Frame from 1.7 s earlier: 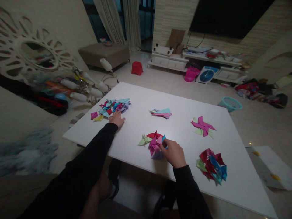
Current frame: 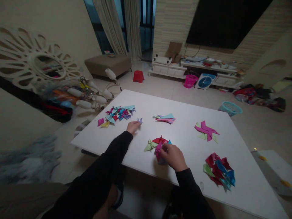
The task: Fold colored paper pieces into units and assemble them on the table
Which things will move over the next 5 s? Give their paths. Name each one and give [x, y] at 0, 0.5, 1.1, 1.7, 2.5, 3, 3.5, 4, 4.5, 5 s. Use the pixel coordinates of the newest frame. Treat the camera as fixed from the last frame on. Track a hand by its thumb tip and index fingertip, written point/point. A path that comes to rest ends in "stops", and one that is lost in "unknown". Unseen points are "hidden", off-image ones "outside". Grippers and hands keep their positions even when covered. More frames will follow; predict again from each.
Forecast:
lavender paper crane: [146, 124] [158, 127] [169, 135] [166, 138] [163, 133] [164, 133] [165, 134] [168, 132] [162, 141] [151, 154]
right hand: [162, 149]/[163, 152] [166, 140]/[165, 142] [172, 134]/[172, 134] [170, 135]/[171, 140] [168, 138]/[170, 135] [170, 135]/[170, 137] [171, 135]/[170, 137] [171, 135]/[170, 137] [165, 141]/[166, 143] [155, 153]/[155, 155]

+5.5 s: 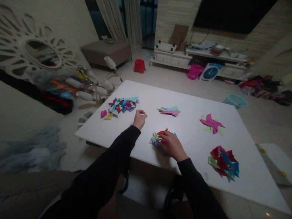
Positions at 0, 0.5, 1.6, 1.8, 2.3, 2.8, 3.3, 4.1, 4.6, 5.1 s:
pale teal paper crane: [113, 111] [113, 111] [171, 122] [173, 124] [175, 126] [172, 123] stops
left hand: [146, 116]/[143, 112] [119, 108]/[119, 109] [168, 125]/[167, 121] [169, 126]/[169, 124] [173, 126]/[170, 126] [171, 122]/[168, 122] stops
right hand: [162, 142]/[158, 139] [164, 140]/[159, 136] [180, 127]/[177, 125] [180, 126]/[179, 128] [179, 124]/[179, 130] [183, 125]/[183, 126] [175, 127]/[176, 129] [178, 125]/[178, 127] stops

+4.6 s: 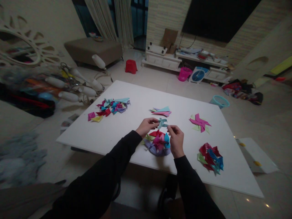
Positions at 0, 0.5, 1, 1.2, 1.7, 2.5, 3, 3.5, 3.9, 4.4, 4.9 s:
pale teal paper crane: [162, 123] [162, 124] [163, 125] [163, 125] [163, 126] [162, 131] [156, 141] stops
left hand: [161, 124]/[159, 123] [161, 125]/[159, 124] [163, 127]/[161, 126] [162, 127]/[161, 126] [162, 129]/[161, 128] [163, 131]/[161, 130] [160, 140]/[158, 140] [161, 139]/[157, 138] [163, 139]/[156, 137] stops
right hand: [168, 126]/[167, 128] [168, 127]/[167, 129] [169, 130]/[167, 125] [169, 131]/[166, 125] [165, 131]/[164, 125] [172, 127]/[170, 123] [164, 138]/[164, 139] [163, 134]/[163, 137] stops

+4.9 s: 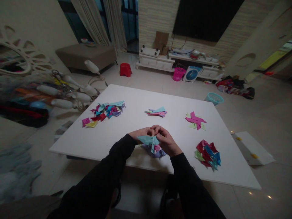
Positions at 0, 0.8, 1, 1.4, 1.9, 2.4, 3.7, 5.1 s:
pale teal paper crane: [150, 141] [151, 141] [151, 141] [155, 134] [157, 123] [157, 124] [158, 129] [157, 130]
left hand: [156, 139]/[149, 138] [156, 142]/[152, 140] [157, 142]/[152, 140] [157, 137]/[156, 133] [155, 126]/[154, 123] [156, 123]/[154, 124] [158, 128]/[157, 127] [157, 129]/[155, 129]
right hand: [156, 136]/[157, 135] [157, 141]/[157, 136] [158, 138]/[158, 137] [169, 125]/[165, 128] [165, 124]/[165, 125] [164, 125]/[164, 128] [161, 127]/[161, 130] [160, 129]/[161, 132]

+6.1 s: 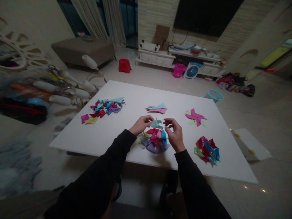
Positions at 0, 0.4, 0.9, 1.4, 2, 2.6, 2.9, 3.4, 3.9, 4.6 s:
pale teal paper crane: [156, 124] [157, 126] [156, 123] [159, 123] [170, 138] [168, 142] [168, 142] [168, 142] [168, 142] hidden
yellow folded paper: [91, 120] [91, 120] [91, 120] [91, 120] [91, 120] [91, 120] [91, 120] [90, 120] [114, 123] [159, 129]
left hand: [157, 123]/[154, 123] [158, 125]/[156, 125] [157, 125]/[156, 124] [155, 123]/[155, 122] [150, 121]/[151, 120] [144, 121]/[146, 119] [119, 117]/[117, 114] [103, 120]/[93, 117] [109, 117]/[105, 116] [155, 131]/[162, 123]
right hand: [165, 126]/[163, 121] [163, 123]/[162, 127] [164, 126]/[161, 121] [164, 127]/[163, 127] [176, 139]/[174, 138] [173, 137]/[171, 133] [169, 135]/[167, 132] [167, 134]/[166, 131] [167, 133]/[167, 131] [165, 128]/[163, 128]

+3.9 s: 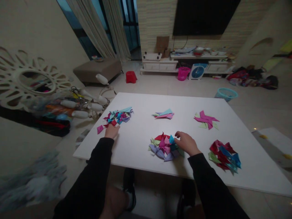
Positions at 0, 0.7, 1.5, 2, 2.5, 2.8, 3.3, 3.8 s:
yellow folded paper: [125, 132] [166, 135] [167, 136] [168, 136] [166, 136] [166, 135] [168, 136] [173, 135]
left hand: [120, 126]/[117, 125] [163, 137]/[169, 128] [163, 138]/[170, 130] [163, 136]/[171, 129] [163, 136]/[164, 136] [162, 136]/[163, 137] [163, 137]/[163, 138] [163, 133]/[165, 131]
right hand: [176, 138]/[176, 137] [173, 133]/[172, 133] [164, 139]/[162, 138] [166, 138]/[164, 138] [166, 136]/[166, 137] [166, 137]/[166, 137] [165, 137]/[165, 138] [174, 135]/[173, 136]

